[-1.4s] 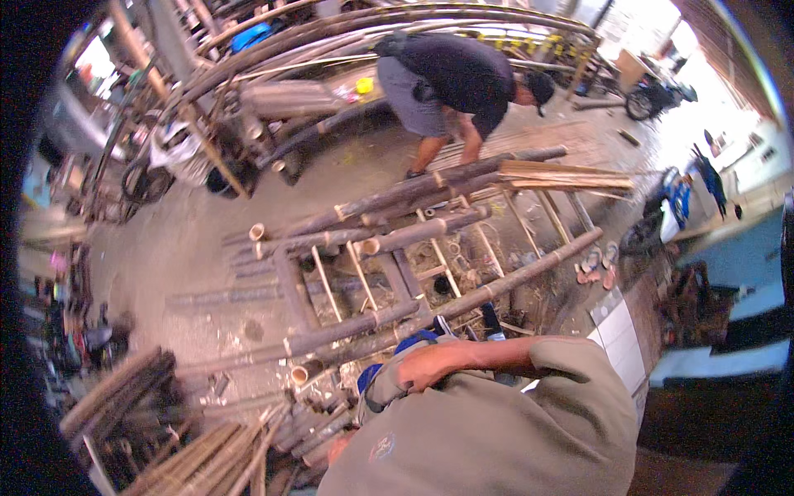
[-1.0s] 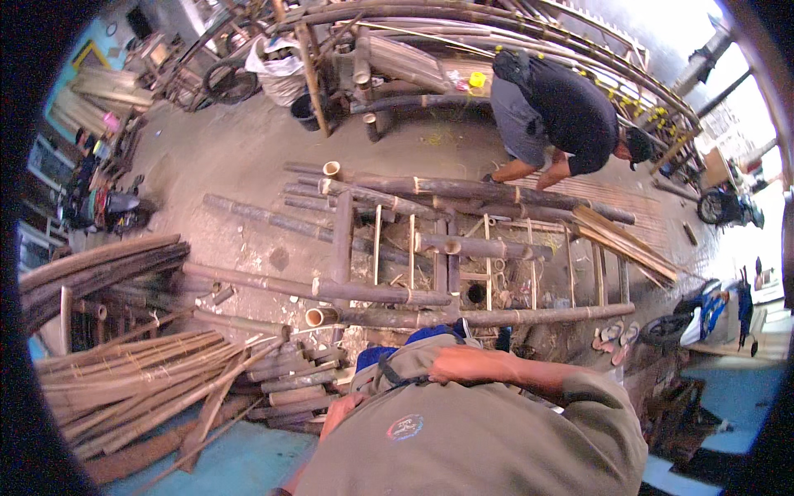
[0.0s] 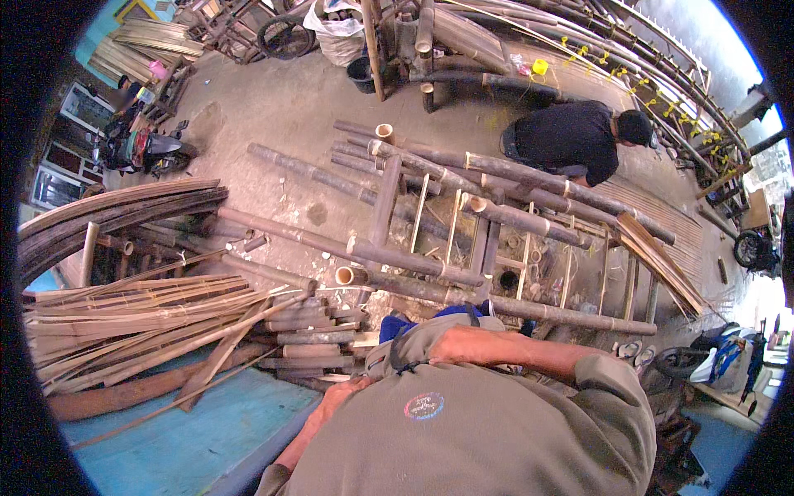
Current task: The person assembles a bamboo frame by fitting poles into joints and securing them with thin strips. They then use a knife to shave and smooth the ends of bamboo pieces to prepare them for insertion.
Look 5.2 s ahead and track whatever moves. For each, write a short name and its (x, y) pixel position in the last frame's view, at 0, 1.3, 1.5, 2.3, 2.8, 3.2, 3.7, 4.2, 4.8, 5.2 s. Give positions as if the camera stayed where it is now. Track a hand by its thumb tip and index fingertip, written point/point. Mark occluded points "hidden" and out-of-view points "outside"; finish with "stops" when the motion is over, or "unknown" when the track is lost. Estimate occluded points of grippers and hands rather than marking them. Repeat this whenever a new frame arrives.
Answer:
thick dark bamboo pole: (527, 222) (527, 222) (527, 222) (527, 222) (527, 222) (527, 222) (518, 237) (442, 209) (347, 181) (356, 175)
left hand: (369, 389)/(371, 384) (368, 399)/(369, 393) (370, 396)/(371, 390) (360, 400)/(362, 394) (362, 389)/(364, 387) (412, 311)/(407, 309) (446, 256)/(443, 256) (448, 244)/(434, 232) (359, 201)/(337, 192) (365, 200)/(337, 182)
right hand: (436, 367)/(445, 359) (470, 372)/(473, 363) (476, 369)/(479, 362) (440, 367)/(432, 362) (450, 334)/(444, 332) (508, 245)/(505, 253) (531, 232)/(527, 242) (441, 266)/(463, 249) (393, 190)/(411, 186) (386, 185)/(393, 185)

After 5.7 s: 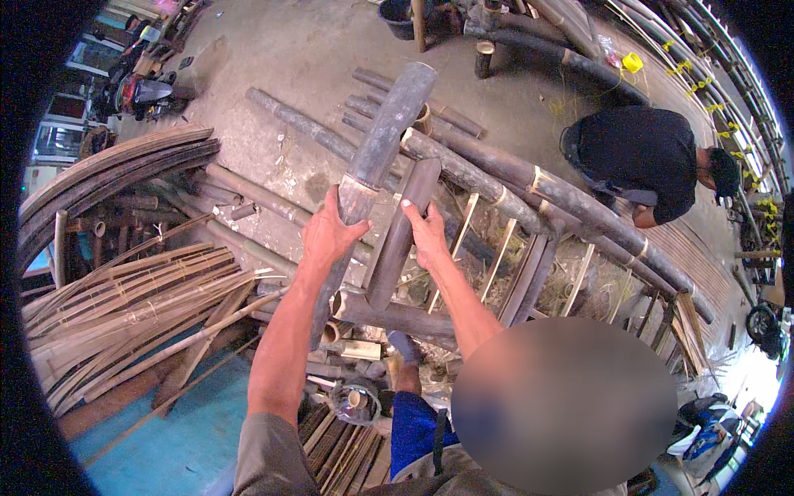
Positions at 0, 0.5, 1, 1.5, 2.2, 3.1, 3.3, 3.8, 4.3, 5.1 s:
thick dark bamboo pole: (355, 198) (357, 205) (354, 209) (351, 216) (346, 219) (349, 220) (348, 213) (355, 209) (343, 221) (355, 218)
left hand: (368, 227)/(330, 186) (366, 222)/(335, 192) (315, 290)/(310, 295) (315, 285)/(319, 295) (316, 286)/(310, 283) (311, 283)/(304, 282) (307, 281)/(297, 277) (321, 315)/(289, 268) (323, 321)/(278, 275) (344, 309)/(310, 262)
right hand: (403, 204)/(411, 198) (411, 204)/(416, 200) (398, 271)/(410, 258) (391, 281)/(407, 266) (367, 345)/(375, 338) (386, 351)/(401, 320) (399, 392)/(405, 369) (439, 380)/(449, 373) (459, 352)/(467, 343) (421, 415)/(411, 425)

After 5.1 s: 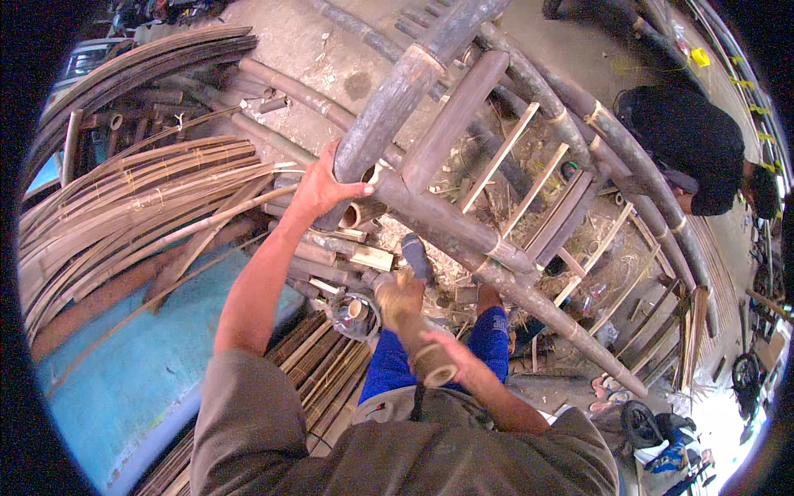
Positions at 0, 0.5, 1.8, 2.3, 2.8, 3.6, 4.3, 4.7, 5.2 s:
thick dark bamboo pole: (407, 84) (403, 87) (412, 93) (411, 92) (408, 75) (411, 62) (406, 65) (403, 76) (375, 111)
short frayed bamboo mallet: (412, 325) (414, 283) (436, 10) (455, 27) (622, 117) (637, 132) (638, 126) (623, 63) outside
left hand: (370, 191)/(340, 139) (368, 192)/(340, 154) (412, 131)/(380, 94) (415, 132)/(383, 101) (452, 13)/(421, 9) outside outside (441, 70)/(400, 43) (415, 60)/(401, 49)
right hand: (427, 333)/(413, 343) (419, 298)/(408, 306) (463, 39)/(437, 5) (482, 78)/(466, 26) (604, 162)/(629, 158) (627, 159)/(647, 153) (627, 160)/(648, 154) (624, 114)/(646, 93) (446, 23)/(446, 11)

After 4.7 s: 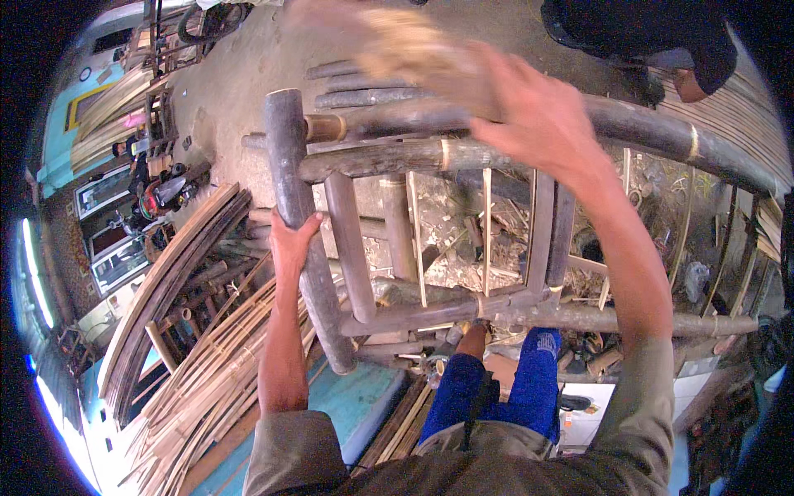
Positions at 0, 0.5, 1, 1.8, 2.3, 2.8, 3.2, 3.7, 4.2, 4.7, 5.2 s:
thick dark bamboo pole: (304, 238) (318, 262) (323, 273) (328, 232) (335, 240) (333, 230) (331, 243) (331, 236) (330, 237) (320, 242) (325, 257)
short frayed bamboo mallet: (416, 56) (251, 193) (234, 218) (265, 213) (276, 251) (298, 297) (439, 407) (386, 416) (382, 413) (433, 350) (412, 320)
left hand: (320, 214)/(287, 206) (309, 206)/(303, 192) (306, 210)/(302, 195) (343, 314)/(336, 306) (359, 332)/(339, 319) (363, 344)/(343, 326) (355, 342)/(344, 329) (348, 335)/(343, 324) (341, 332)/(336, 323) (336, 335)/(325, 327) (339, 338)/(333, 333)
right hand: (482, 115)/(485, 51) (262, 222)/(259, 202) (264, 253)/(252, 221) (298, 233)/(272, 208) (312, 275)/(276, 240) (338, 330)/(314, 282) (438, 434)/(453, 420) (379, 420)/(375, 425) (381, 422)/(375, 422) (437, 377)/(449, 339) (412, 337)/(421, 309)

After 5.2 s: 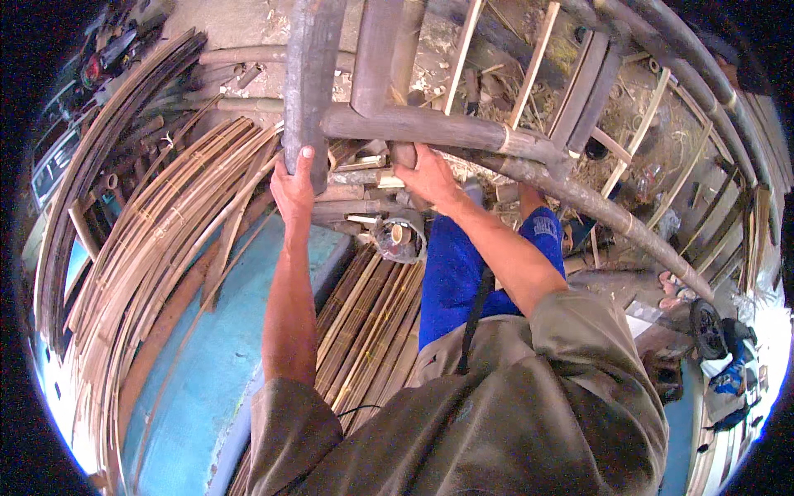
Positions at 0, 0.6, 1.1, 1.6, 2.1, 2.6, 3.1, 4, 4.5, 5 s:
thick dark bamboo pole: (314, 43) (314, 44) (313, 68) (313, 58) (316, 49) (298, 107) (296, 136) (303, 109) (315, 97) (306, 108)
short frayed bamboo mallet: (402, 146) (432, 163) (508, 189) (522, 176) (540, 170) (544, 167) (541, 160) (354, 151) (342, 157) (336, 168)
left hand: (307, 149)/(293, 153) (311, 143)/(288, 146) (315, 133)/(298, 137) (313, 131)/(293, 135) (311, 141)/(290, 141) (297, 158)/(272, 142) (285, 168)/(265, 154) (286, 170)/(267, 155) (288, 165)/(273, 150) (285, 161)/(268, 145)
right hand: (399, 167)/(414, 136) (443, 203)/(451, 156) (526, 238)/(540, 197) (544, 222)/(562, 195) (557, 206)/(574, 182) (561, 209)/(579, 180) (563, 204)/(575, 179) (373, 176)/(371, 141) (359, 182)/(352, 143) (368, 162)/(343, 155)

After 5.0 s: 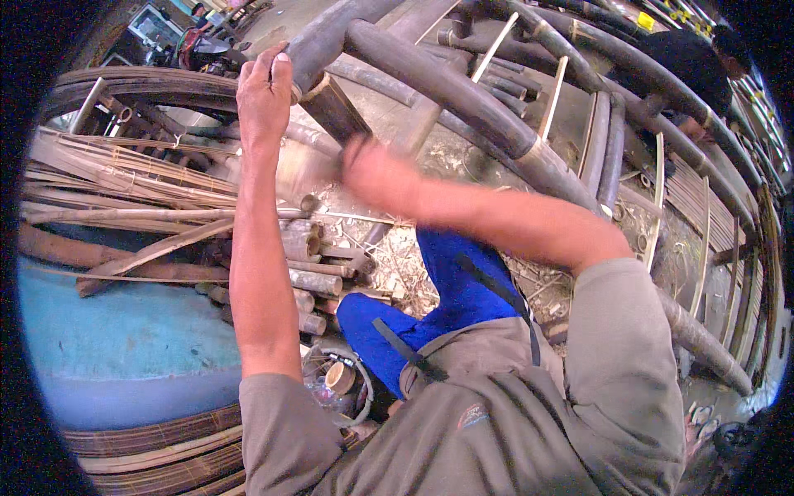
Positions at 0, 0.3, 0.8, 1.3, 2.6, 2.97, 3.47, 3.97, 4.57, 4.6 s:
thick dark bamboo pole: (347, 15) (355, 12) (361, 10) outside outside outside (368, 8) (379, 10) outside outside
short frayed bamboo mallet: (304, 174) (295, 177) (391, 197) (318, 30) (329, 168) (386, 71) outside outside (305, 40) (312, 37)
left hand: (284, 56)/(282, 44) (288, 56)/(285, 42) (283, 65)/(275, 55) (284, 59)/(273, 58) (286, 67)/(283, 57) (283, 66)/(278, 59) (276, 71)/(274, 65) (281, 73)/(280, 73) (288, 86)/(282, 84) (289, 87)/(282, 85)
right hand: (345, 188)/(322, 163) (341, 201)/(333, 181) (426, 250)/(420, 184) (341, 62)/(331, 7) (331, 206)/(346, 173) (408, 160)/(438, 88) outside (328, 5)/outside (356, 67)/(330, 16) (360, 67)/(338, 11)

